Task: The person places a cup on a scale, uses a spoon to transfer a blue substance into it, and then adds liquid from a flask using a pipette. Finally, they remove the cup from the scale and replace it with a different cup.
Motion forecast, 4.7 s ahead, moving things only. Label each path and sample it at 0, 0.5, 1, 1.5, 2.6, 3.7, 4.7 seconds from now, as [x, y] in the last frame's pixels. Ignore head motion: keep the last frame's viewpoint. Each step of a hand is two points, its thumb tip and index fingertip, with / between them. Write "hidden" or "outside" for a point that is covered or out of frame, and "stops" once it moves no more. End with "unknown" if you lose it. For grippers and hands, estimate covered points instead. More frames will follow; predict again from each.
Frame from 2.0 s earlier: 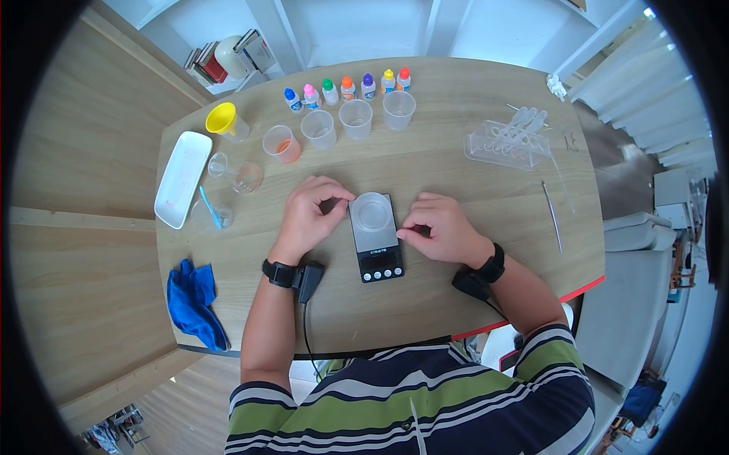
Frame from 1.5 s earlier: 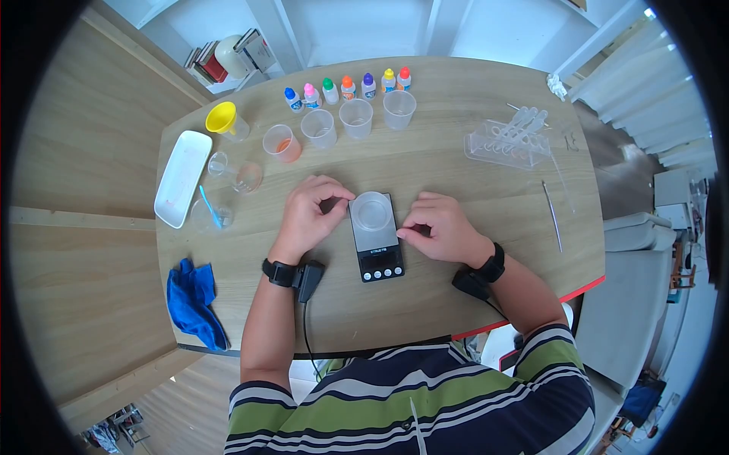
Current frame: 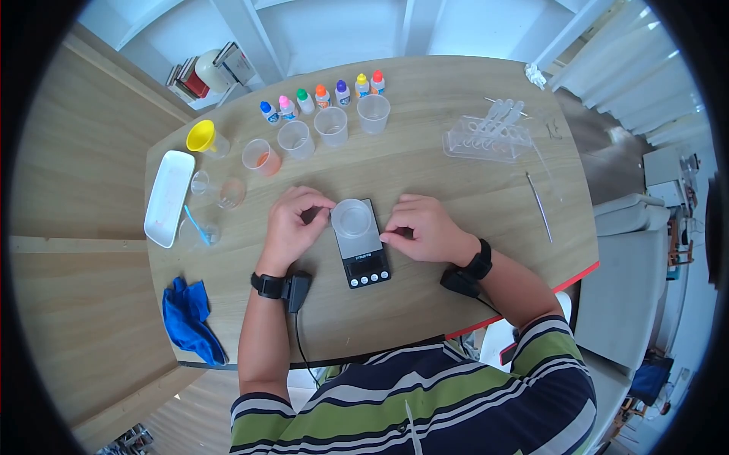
right hand: [385, 237]/[395, 235] [385, 238]/[396, 236] [385, 238]/[397, 236] [385, 238]/[396, 235] [390, 278]/[412, 269] [386, 235]/[405, 235] [384, 236]/[400, 236]

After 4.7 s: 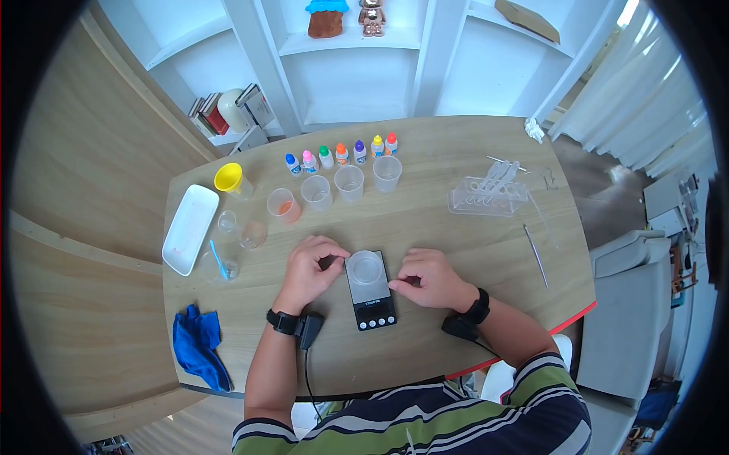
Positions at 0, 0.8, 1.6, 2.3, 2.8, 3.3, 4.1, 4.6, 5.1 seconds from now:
right hand: [392, 284]/[406, 285] [393, 285]/[406, 284] [393, 284]/[406, 284] [394, 288]/[411, 286] [395, 319]/[414, 313] [394, 318]/[412, 313] [387, 321]/[406, 316] [380, 325]/[400, 318] [378, 324]/[398, 318]

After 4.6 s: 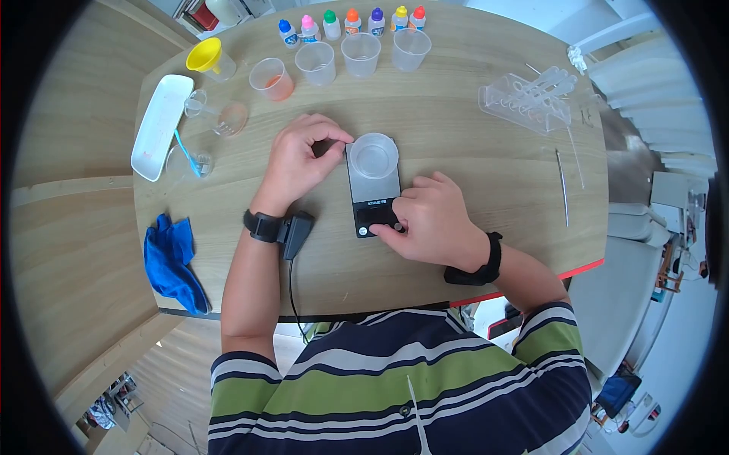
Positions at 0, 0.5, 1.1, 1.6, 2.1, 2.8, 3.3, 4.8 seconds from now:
right hand: [384, 234]/[409, 228] [383, 232]/[407, 227] [382, 232]/[408, 230] [390, 221]/[417, 226] [391, 225]/[416, 229] [403, 225]/[428, 223] [404, 226]/[425, 224] [381, 230]/[410, 229]

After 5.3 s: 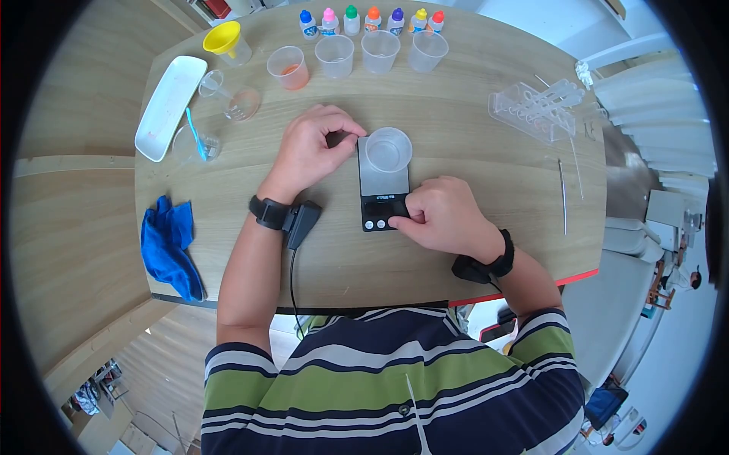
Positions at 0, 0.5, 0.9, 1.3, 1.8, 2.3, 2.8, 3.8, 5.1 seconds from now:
clear plastic cup: [387, 150] [387, 150] [387, 150] [387, 150] [385, 153] [477, 55] [480, 57] [473, 60] [473, 60]
left hand: [349, 139]/[358, 134] [350, 140]/[357, 134] [351, 140]/[359, 135] [360, 176]/[371, 118] [383, 176]/[393, 129] [474, 73]/[480, 34] [479, 71]/[480, 40] [390, 117]/[388, 114] [348, 143]/[351, 136]
right hand: [396, 222]/[425, 224] [402, 222]/[429, 223] [408, 222]/[432, 220] [419, 169]/[445, 181] [416, 174]/[442, 181] [413, 178]/[435, 184] [414, 177]/[433, 184] [414, 180]/[437, 184] [419, 161]/[439, 170]

